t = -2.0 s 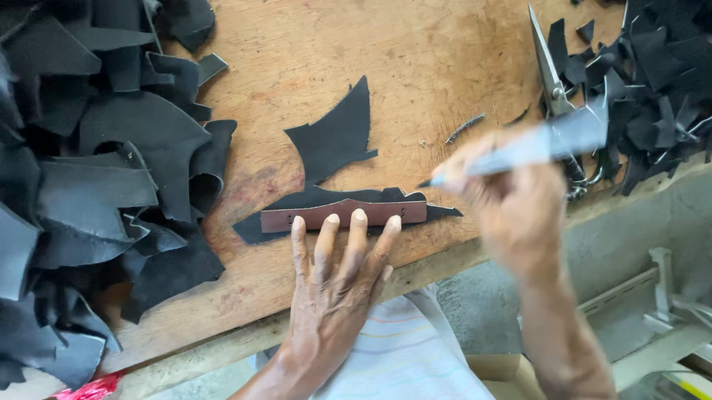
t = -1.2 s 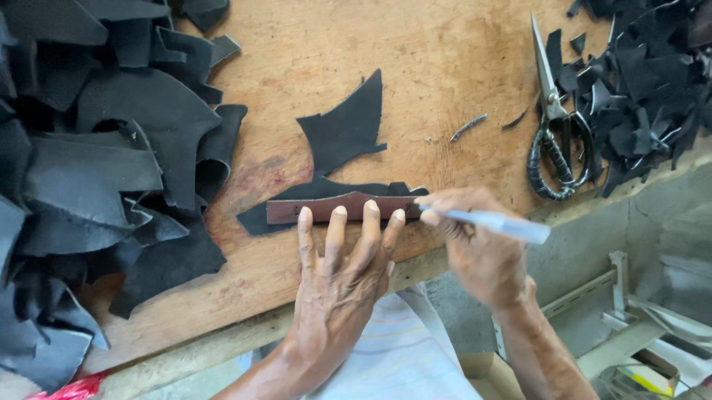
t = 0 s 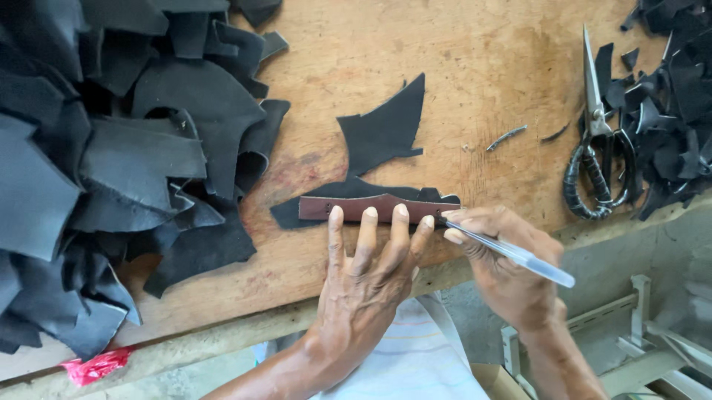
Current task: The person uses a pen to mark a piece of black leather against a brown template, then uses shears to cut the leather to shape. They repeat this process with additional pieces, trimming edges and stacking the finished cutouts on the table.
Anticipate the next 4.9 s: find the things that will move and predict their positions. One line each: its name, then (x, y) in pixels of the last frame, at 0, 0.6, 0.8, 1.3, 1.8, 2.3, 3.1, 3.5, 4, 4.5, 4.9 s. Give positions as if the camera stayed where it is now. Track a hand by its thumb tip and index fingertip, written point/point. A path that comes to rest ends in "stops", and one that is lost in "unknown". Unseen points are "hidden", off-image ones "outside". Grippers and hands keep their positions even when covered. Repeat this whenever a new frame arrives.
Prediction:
clear ballpoint pen: (507, 251) (393, 196) (379, 211) (387, 205) (382, 212) (346, 194) (336, 212) (330, 208) (369, 177) (468, 176) (461, 182)
left hand: (410, 269)/(428, 220) (396, 285)/(414, 241) (399, 293)/(418, 254) (400, 290)/(416, 243) (403, 293)/(418, 251) (403, 297)/(426, 262) (403, 297)/(428, 253) (406, 290)/(429, 256) (406, 286)/(423, 237) (407, 274)/(433, 219) (407, 276)/(435, 219)
right hand: (456, 229)/(465, 219) (337, 204)/(337, 193) (328, 211)/(323, 199) (327, 214)/(329, 204) (324, 224)/(324, 214) (288, 221)/(290, 204) (283, 223)/(281, 209) (279, 221)/(280, 206) (318, 199)/(313, 187) (406, 198)/(402, 183) (407, 196)/(406, 183)

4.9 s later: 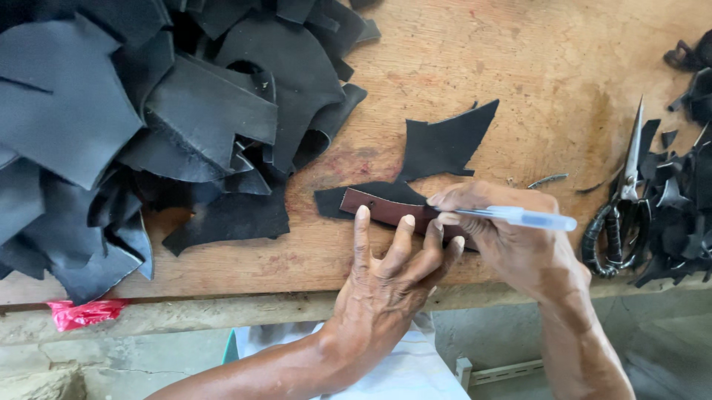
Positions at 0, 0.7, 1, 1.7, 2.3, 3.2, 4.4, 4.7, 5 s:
clear ballpoint pen: (503, 214) (421, 188) (490, 212) (518, 223) (529, 231) (560, 245) (588, 268) (589, 265) (596, 301)
left hand: (416, 290)/(459, 242) (419, 307)/(454, 255) (418, 288)/(457, 242) (419, 286)/(466, 241) (420, 288)/(467, 243) (432, 288)/(482, 241) (434, 272)/(474, 238) (448, 267)/(477, 239) (449, 259)/(479, 239)
right hand: (446, 215)/(448, 202) (366, 198)/(367, 184) (429, 213)/(421, 196) (462, 219)/(462, 206) (475, 227)/(475, 216) (518, 245)/(521, 233) (527, 266)/(530, 254) (526, 262)/(526, 253) (528, 286)/(534, 275)

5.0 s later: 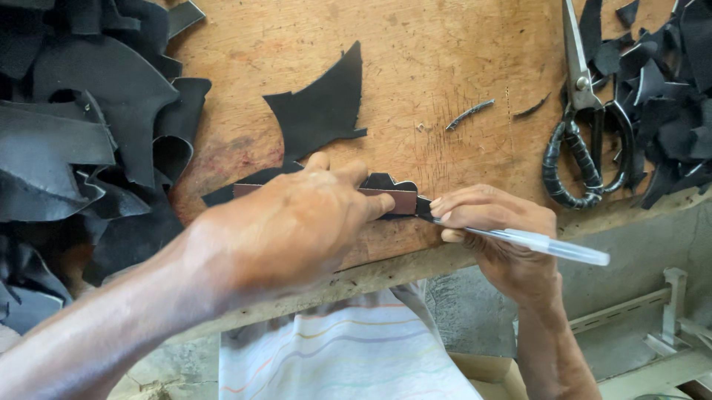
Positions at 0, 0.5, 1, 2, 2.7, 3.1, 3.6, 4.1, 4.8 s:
clear ballpoint pen: (521, 239) (463, 260) (427, 269) (403, 274) (328, 273) (302, 267) (317, 269) (395, 266) (322, 255)
left hand: (335, 228)/(382, 197) (344, 211)/(385, 203) unknown
right hand: (440, 238)/(444, 224) (398, 239)/(399, 230) (373, 235)/(371, 225) (360, 236)/(357, 223) (292, 236)/(287, 225) (266, 231)/(267, 223) (276, 233)/(278, 222) (339, 236)/(337, 221) (280, 231)/(277, 217)

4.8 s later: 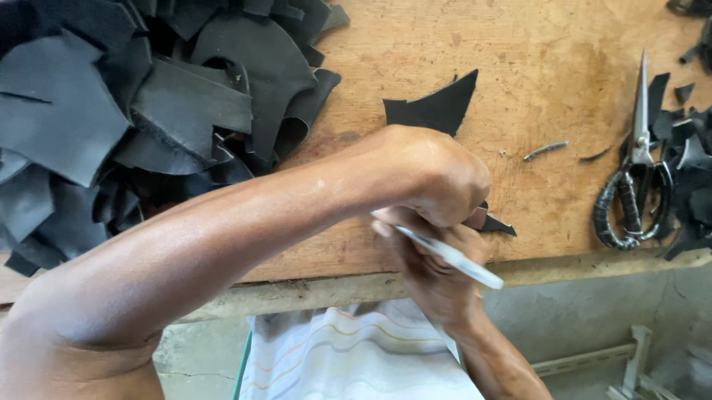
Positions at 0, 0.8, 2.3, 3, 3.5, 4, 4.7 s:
clear ballpoint pen: (445, 252) (647, 240) (495, 60) stops
black-handled shears: (641, 150) (641, 150) (507, 300) (503, 281) (515, 289) (499, 278) (492, 274)
small black leather piece: (495, 224) (495, 224) (531, 198) (523, 204) (514, 187) (512, 169) (505, 169)
left hand: (439, 218)/(446, 222) (431, 214)/(474, 206) (524, 189)/(528, 170) (527, 207)/(512, 184) (530, 205)/(538, 192) (509, 181)/(514, 155) (509, 184)/(505, 160)
right hand: (385, 226)/(391, 212) (556, 226)/(572, 208) (493, 349)/(483, 311) (483, 310)/(486, 316) (495, 333)/(492, 316) (480, 320)/(479, 310) (470, 306)/(471, 304)

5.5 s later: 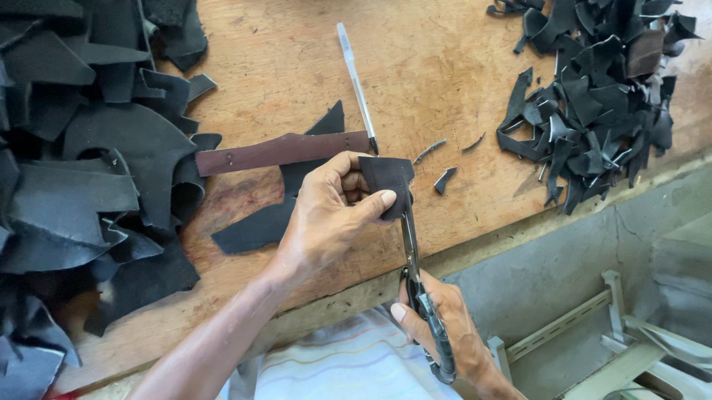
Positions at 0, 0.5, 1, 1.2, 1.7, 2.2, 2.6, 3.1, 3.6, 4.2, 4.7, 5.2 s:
brown template strip: (283, 150) (283, 150) (283, 150) (283, 150) (283, 150) (283, 150) (283, 150) (303, 150) (290, 91) stops
black-handled shears: (413, 271) (411, 271) (410, 269) (413, 270) (417, 273) (417, 273) (451, 184) (513, 115) (396, 82) (352, 152) (389, 163) (400, 242)
long black leather piece: (258, 228) (258, 228) (258, 228) (258, 228) (258, 228) (258, 228) (258, 228) (258, 228) (258, 228) (302, 208) (235, 165) (313, 136)
small black leather piece: (387, 181) (386, 181) (387, 188) (390, 195) (396, 201) (400, 205) (351, 226) (367, 217) stops
fin-shaped black leather offcut: (304, 170) (304, 170) (304, 170) (304, 170) (304, 170) (304, 170) (304, 170) (304, 170) (304, 170) (322, 139) (293, 113) (401, 126)
left hand: (391, 194)/(388, 172) (390, 193)/(389, 172) (390, 193)/(393, 180) (396, 202)/(400, 189) (402, 205)/(406, 197) (406, 210)/(409, 201) (361, 231)/(346, 219) (275, 173)/(282, 115) (286, 205)/(261, 177) (300, 216)/(274, 184) (227, 156)/(209, 143) (327, 150)/(305, 121)
right hand: (395, 308)/(409, 310) (395, 307)/(409, 317) (392, 310)/(406, 313) (395, 307)/(408, 309) (400, 306)/(414, 312) (399, 307)/(413, 320) (407, 224)/(414, 225) (460, 141)/(467, 140) (372, 140)/(408, 128) (338, 212)/(367, 184) (358, 220)/(395, 206) (396, 309)/(400, 285)

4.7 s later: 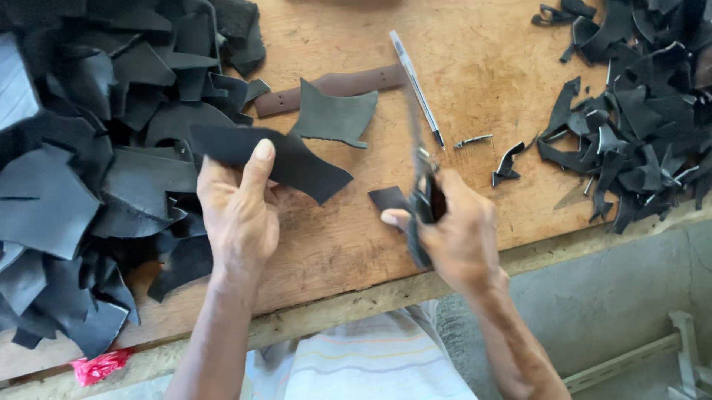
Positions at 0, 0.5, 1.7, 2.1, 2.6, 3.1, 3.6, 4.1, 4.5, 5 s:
black-handled shears: (422, 164) (427, 240) (423, 270) (423, 272) (422, 260) (422, 255) stops
long black leather piece: (278, 158) (355, 129) (321, 152) (362, 143) (358, 135) (362, 126) (358, 126) (356, 124) (355, 123) (351, 121)
fin-shaped black leather offcut: (334, 116) (435, 127) (207, 132) stops
left hand: (272, 149)/(258, 137) (359, 144)/(341, 117) (332, 164)/(318, 112) (369, 171)/(360, 122) (379, 175)/(356, 125) (383, 172)/(361, 123) (379, 171)/(361, 122) (379, 171)/(359, 121) (379, 169)/(359, 121) (380, 168)/(367, 121)
right hand: (388, 218)/(425, 206) (418, 304)/(425, 284) (409, 321)/(417, 309) (409, 323)/(419, 313) (403, 304)/(419, 296) (406, 301)/(421, 297) (406, 301)/(419, 302) (408, 299)/(422, 302) (408, 297)/(422, 302) (404, 292)/(419, 298)

